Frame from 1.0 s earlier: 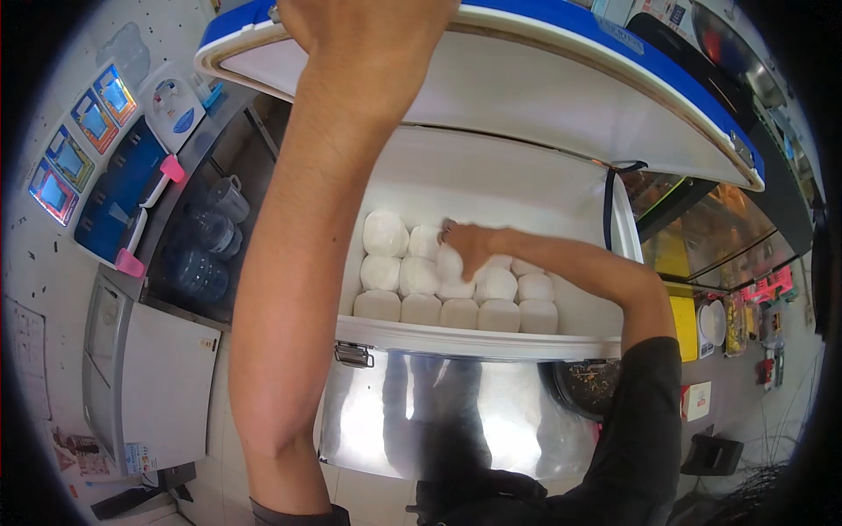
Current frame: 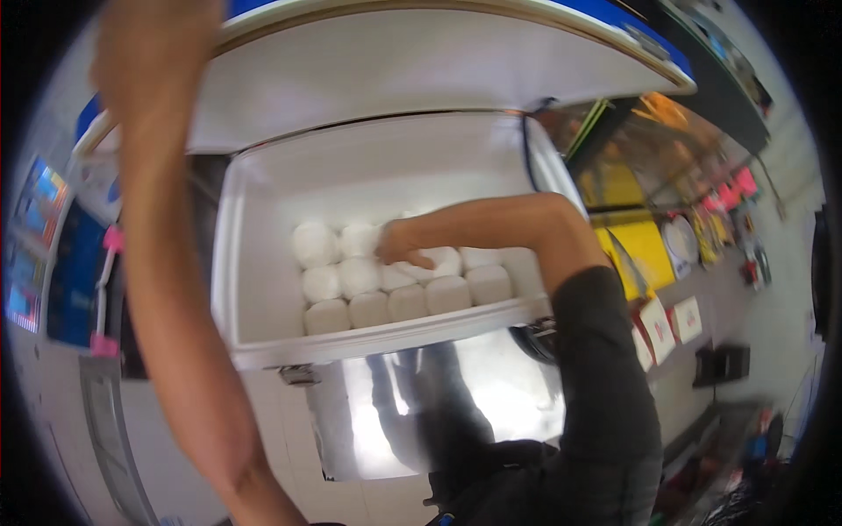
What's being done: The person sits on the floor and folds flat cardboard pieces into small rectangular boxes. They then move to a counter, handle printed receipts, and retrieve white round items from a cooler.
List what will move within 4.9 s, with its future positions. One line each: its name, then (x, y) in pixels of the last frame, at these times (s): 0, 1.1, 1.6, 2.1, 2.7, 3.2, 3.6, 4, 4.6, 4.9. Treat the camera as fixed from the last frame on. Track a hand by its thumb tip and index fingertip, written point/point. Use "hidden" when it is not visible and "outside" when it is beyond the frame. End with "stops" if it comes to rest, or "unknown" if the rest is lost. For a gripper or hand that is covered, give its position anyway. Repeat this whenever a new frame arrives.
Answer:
bunch of white wrapped round portions: (401, 260) (544, 446) (598, 449) (658, 470) (689, 421) (702, 431) (719, 449) (729, 437) (746, 421) (749, 423)
printed paper receipts: hidden hidden hidden (667, 409) (687, 391) (711, 424) (718, 442) (726, 432) (737, 428) (738, 428)
right hand: (434, 269)/(398, 262) (554, 477)/(534, 414) (618, 446)/(604, 432) (665, 482)/(664, 464) (692, 433)/(694, 418) (701, 446)/(702, 433) (718, 461)/(720, 450) (736, 448)/(732, 442) (754, 422)/(747, 427) (757, 426)/(749, 431)

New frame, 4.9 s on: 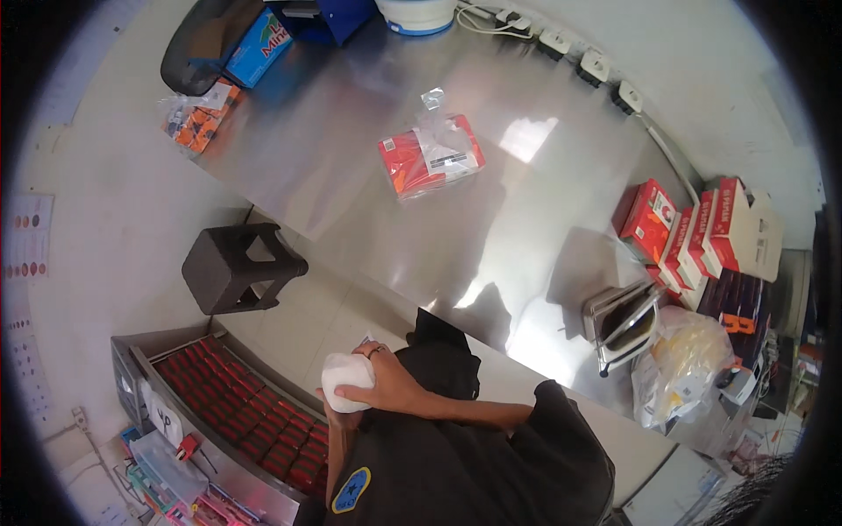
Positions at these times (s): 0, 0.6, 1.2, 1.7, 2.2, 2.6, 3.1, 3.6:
bunch of white wrapped round portions: (347, 383) (343, 352) (355, 343) (358, 351) (372, 375) (406, 378) (352, 339) (317, 371)
printed paper receipts: (364, 345) (367, 315) (363, 312) (344, 342) (324, 374) (332, 463) (353, 462) (363, 449)
left hand: (310, 388)/(342, 361) (320, 351)/(343, 335) (333, 349)/(345, 336) (324, 363)/(336, 361) (342, 394)/(340, 387) (339, 475)/(318, 481) (365, 456)/(357, 481) (368, 433)/(375, 462)
right hand: (342, 393)/(355, 353) (341, 357)/(348, 313) (352, 342)/(360, 310) (365, 336)/(351, 336) (389, 341)/(360, 362) (386, 359)/(370, 377) (335, 337)/(342, 365) (302, 366)/(317, 391)

